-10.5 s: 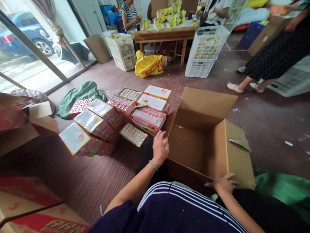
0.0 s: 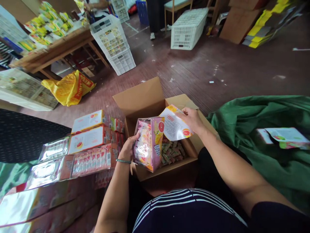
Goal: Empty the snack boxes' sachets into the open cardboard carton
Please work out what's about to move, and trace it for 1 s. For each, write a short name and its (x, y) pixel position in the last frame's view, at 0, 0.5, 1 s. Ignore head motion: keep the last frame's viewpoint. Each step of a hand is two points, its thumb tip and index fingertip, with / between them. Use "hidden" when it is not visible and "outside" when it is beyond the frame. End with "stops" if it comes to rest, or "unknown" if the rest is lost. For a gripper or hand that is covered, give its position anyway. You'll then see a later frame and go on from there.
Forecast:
pink and yellow grapefruit snack box: (149, 142) (150, 124) (152, 131)
left hand: (142, 135)/(144, 136) (130, 128)/(141, 123) (121, 128)/(131, 122)
right hand: (174, 112)/(180, 116) (161, 137)/(170, 116) (168, 124)/(166, 109)

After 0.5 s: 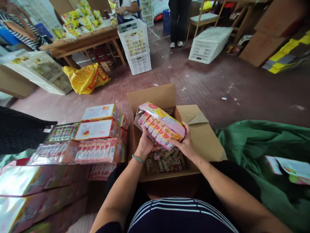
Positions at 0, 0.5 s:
pink and yellow grapefruit snack box: (160, 126) (161, 133)
left hand: (139, 125)/(150, 123) (131, 123)/(141, 120)
right hand: (170, 141)/(182, 122) (181, 130)/(179, 114)

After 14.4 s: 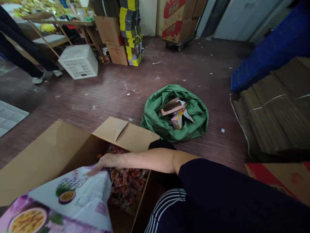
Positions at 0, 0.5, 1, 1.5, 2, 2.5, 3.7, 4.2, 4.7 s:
purple passion fruit snack box: (51, 210) (68, 214) (47, 227) outside outside outside hidden (170, 106) hidden
right hand: (86, 174)/(97, 166) (95, 168)/(102, 168) (85, 205)/(97, 168) (86, 191)/(82, 157) (89, 177)/(85, 150) (91, 170)/(86, 152) unknown

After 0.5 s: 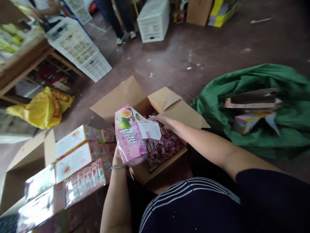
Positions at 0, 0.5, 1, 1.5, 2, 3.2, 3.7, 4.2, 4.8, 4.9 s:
purple passion fruit snack box: (131, 135) (121, 134) (121, 141) (120, 139) (119, 141) hidden (273, 82) hidden hidden hidden
right hand: (145, 118)/(149, 121) (137, 137)/(146, 119) (142, 127)/(142, 104) (148, 119)/(145, 100) (149, 116)/(145, 101) unknown

